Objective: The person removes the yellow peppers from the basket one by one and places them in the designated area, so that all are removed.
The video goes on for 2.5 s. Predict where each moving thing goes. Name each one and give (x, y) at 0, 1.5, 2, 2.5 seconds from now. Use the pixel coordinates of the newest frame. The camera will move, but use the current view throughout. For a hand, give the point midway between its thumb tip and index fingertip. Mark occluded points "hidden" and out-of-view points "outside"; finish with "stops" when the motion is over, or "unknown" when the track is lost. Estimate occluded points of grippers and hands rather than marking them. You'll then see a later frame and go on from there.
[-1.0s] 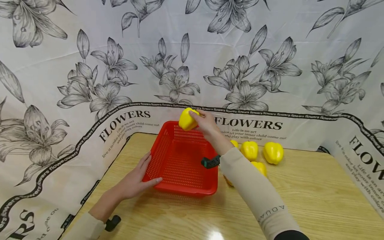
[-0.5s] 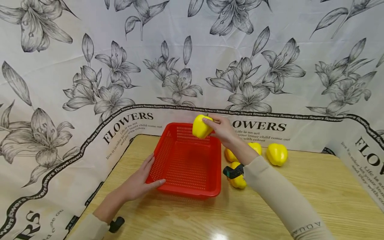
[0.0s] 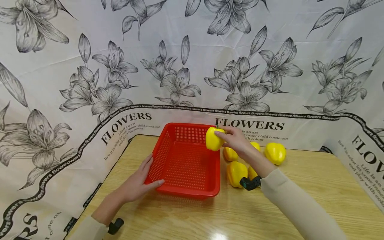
yellow bell pepper: (214, 139) (270, 152) (282, 160) (282, 175)
right hand: (221, 129) (274, 141) (288, 150) (286, 163)

